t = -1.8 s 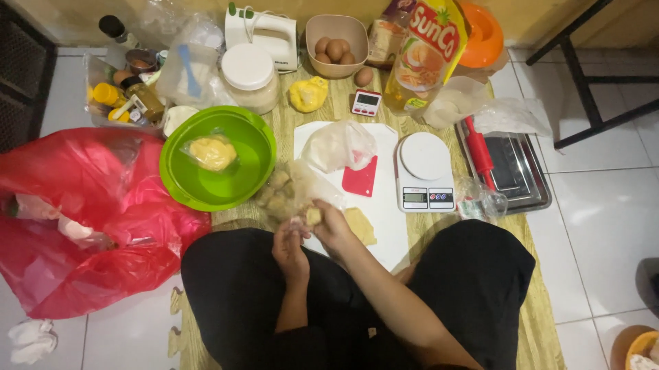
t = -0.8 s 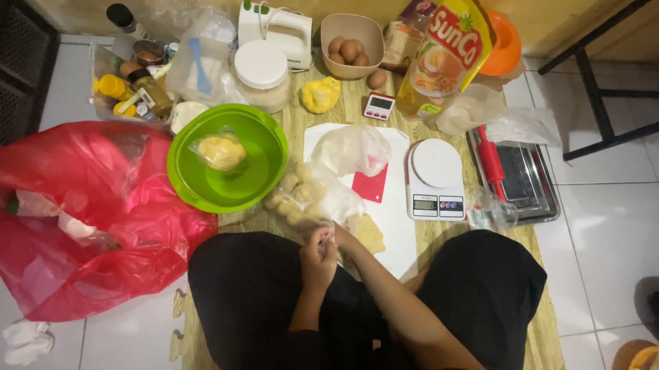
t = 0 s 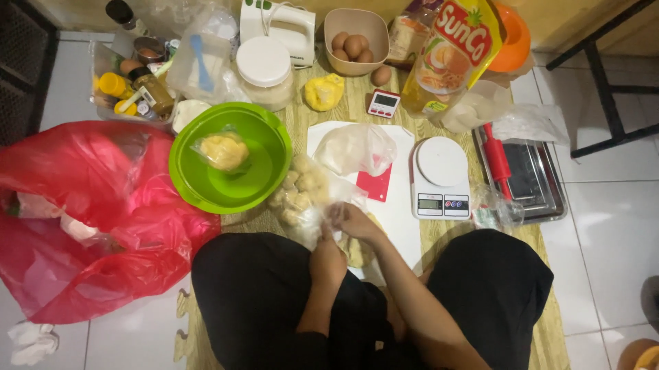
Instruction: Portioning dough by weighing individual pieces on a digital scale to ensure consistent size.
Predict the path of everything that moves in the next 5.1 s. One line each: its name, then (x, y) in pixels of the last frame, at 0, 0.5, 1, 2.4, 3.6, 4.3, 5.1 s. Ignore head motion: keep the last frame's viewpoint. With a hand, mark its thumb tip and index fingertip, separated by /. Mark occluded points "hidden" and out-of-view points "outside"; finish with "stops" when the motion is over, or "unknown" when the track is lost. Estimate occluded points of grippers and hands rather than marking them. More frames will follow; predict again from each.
red plastic dough scraper: (374, 183) (372, 182) (384, 197) (352, 223) (377, 180) stops
large flattened lump of dough: (359, 245) (359, 245) (374, 241) (363, 232) (370, 233) (372, 237) (371, 240)
small piece of dough: hidden hidden hidden hidden (353, 215) (427, 204) hidden
left hand: (335, 248)/(323, 225) (336, 235)/(320, 209) (354, 235)/(358, 221) (346, 229)/(347, 226) (372, 253)/(356, 231) (369, 246)/(349, 231) (372, 249)/(375, 222)
right hand: (334, 226)/(330, 216) (366, 207)/(368, 187) (374, 208)/(405, 185) (355, 226)/(357, 223) (351, 224)/(356, 215) (417, 196)/(408, 201) (373, 242)/(377, 238)

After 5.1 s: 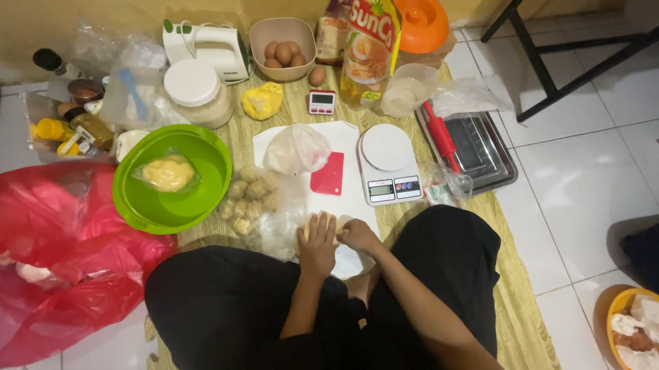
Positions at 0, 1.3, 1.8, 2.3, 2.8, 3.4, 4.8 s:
small piece of dough: hidden (380, 221) (372, 207) (341, 222) (351, 217) (365, 210) (384, 159)
right hand: (338, 236)/(344, 232) (390, 182)/(383, 202) (381, 185)/(359, 190) (333, 232)/(338, 213) (337, 236)/(339, 229) (355, 210)/(353, 205) (401, 162)/(408, 151)

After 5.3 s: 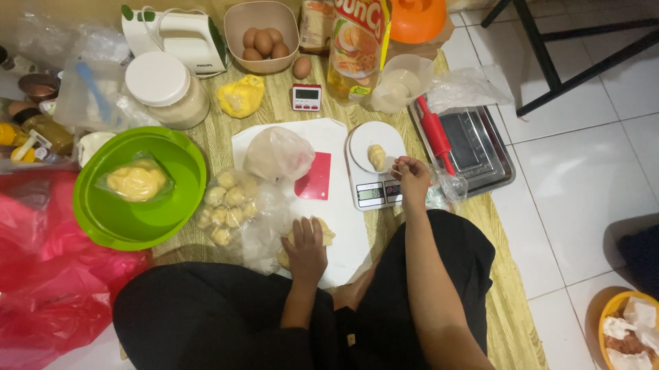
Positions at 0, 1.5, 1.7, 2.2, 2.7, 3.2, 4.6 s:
large flattened lump of dough: (310, 238) (312, 235) (308, 251) (303, 252) stops
small piece of dough: (377, 156) (345, 240) (343, 246) (340, 230) (341, 231) (342, 232) (341, 239)
left hand: (320, 240)/(315, 219) (327, 244)/(315, 218) (304, 255)/(301, 237) (285, 262)/(268, 247) (277, 258)/(276, 259) (271, 254)/(266, 253) (272, 252)/(268, 251)
right hand: (401, 162)/(401, 159) (343, 215)/(337, 225) (344, 216)/(339, 235) (347, 211)/(328, 215) (347, 208)/(339, 224) (345, 209)/(330, 220) (337, 213)/(334, 233)

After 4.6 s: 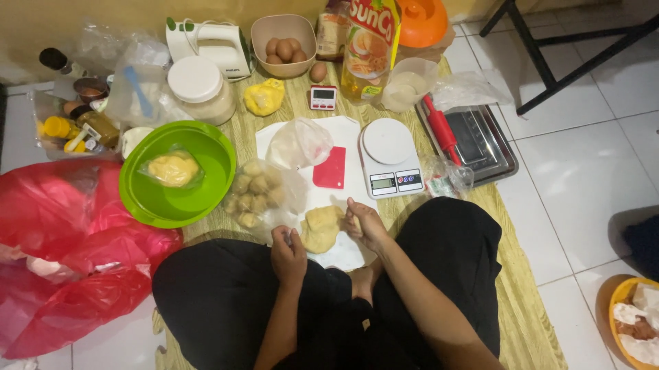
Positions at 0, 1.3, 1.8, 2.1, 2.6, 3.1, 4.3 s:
red plastic dough scraper: (329, 169) (329, 169) (329, 169) (329, 169) (329, 169) (329, 164) (333, 204)
small piece of dough: (355, 221) (320, 235) (295, 185) stops
left hand: (293, 231)/(288, 231) (277, 226)/(280, 219) (281, 224)/(286, 219) (307, 239)/(301, 230) (318, 238)/(317, 223) (339, 246)/(321, 209) (340, 250)/(317, 209)
right hand: (351, 198)/(349, 216) (313, 216)/(303, 223) (293, 206)/(296, 198) (338, 228)/(337, 224) (340, 185)/(349, 181) (322, 179)/(342, 168) (337, 227)/(344, 220)

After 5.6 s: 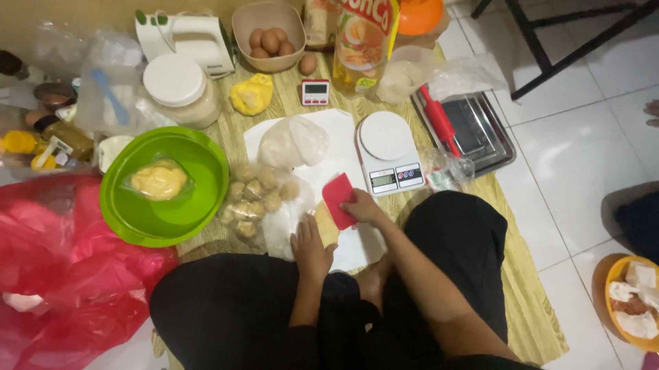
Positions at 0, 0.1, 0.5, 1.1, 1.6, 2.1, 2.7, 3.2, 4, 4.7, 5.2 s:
red plastic dough scraper: (340, 200) (348, 190) (319, 184) (323, 184) (323, 184) (323, 184) (323, 184) (323, 184) (323, 184) (323, 184) (318, 175)
large flattened lump of dough: (325, 225) (326, 224) (328, 227) (325, 226) (313, 217) (313, 217) (313, 217) (317, 227) (320, 226) stops
small piece of dough: hidden hidden hidden (371, 197) (341, 230) (334, 223) (343, 219) (358, 204) (364, 195) (378, 142) (385, 137)
left hand: (335, 246)/(310, 215) (337, 246)/(311, 216) (339, 245)/(320, 209) (335, 239)/(320, 208) (340, 235)/(332, 220) (321, 228)/(324, 222) (332, 229)/(336, 230) (323, 237)/(310, 217) (322, 230)/(312, 215) (326, 225)/(315, 210) (323, 225)/(310, 210)
right hand: (339, 209)/(346, 202) (351, 192)/(353, 193) (335, 219)/(327, 192) (383, 188)/(364, 182) (329, 222)/(331, 219) (325, 225)/(329, 224) (343, 208)/(336, 208) (358, 189)/(352, 185) (379, 173)/(356, 178) (370, 146)/(382, 129) (335, 193)/(336, 175)

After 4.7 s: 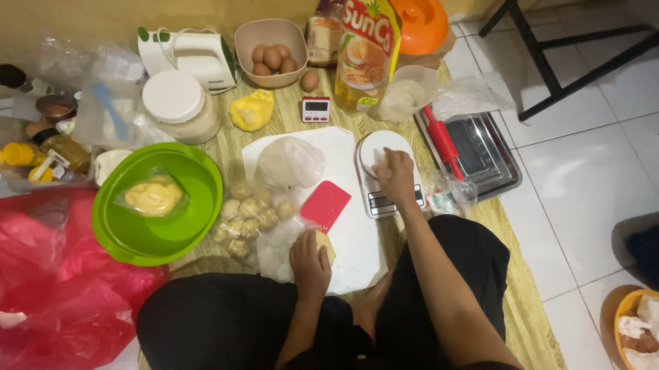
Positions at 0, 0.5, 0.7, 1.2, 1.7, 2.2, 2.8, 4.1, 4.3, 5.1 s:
red plastic dough scraper: (325, 205) (319, 194) stops
large flattened lump of dough: (322, 247) (321, 244) (319, 243) (320, 241) (319, 240) (315, 240) (311, 257) (317, 247) (317, 245) (320, 250)
small piece of dough: (381, 162) (388, 157) (388, 157) (388, 157) (371, 168) (311, 261) (288, 261) (393, 160) stops
left hand: (326, 247)/(315, 231) (323, 246)/(309, 232) (321, 248)/(311, 236) (322, 247)/(324, 243) (328, 244)/(321, 239) (319, 252)/(315, 247) (289, 254)/(288, 242) (320, 252)/(312, 242) (319, 251)/(314, 245) (322, 249)/(318, 241)
right hand: (372, 167)/(385, 149) (336, 213)/(337, 194) (340, 227)/(337, 222) (356, 211)/(353, 208) (376, 173)/(382, 168) (325, 259)/(321, 258) (320, 263)/(317, 237) (360, 205)/(364, 186) (324, 255)/(324, 239) (326, 245)/(323, 239)

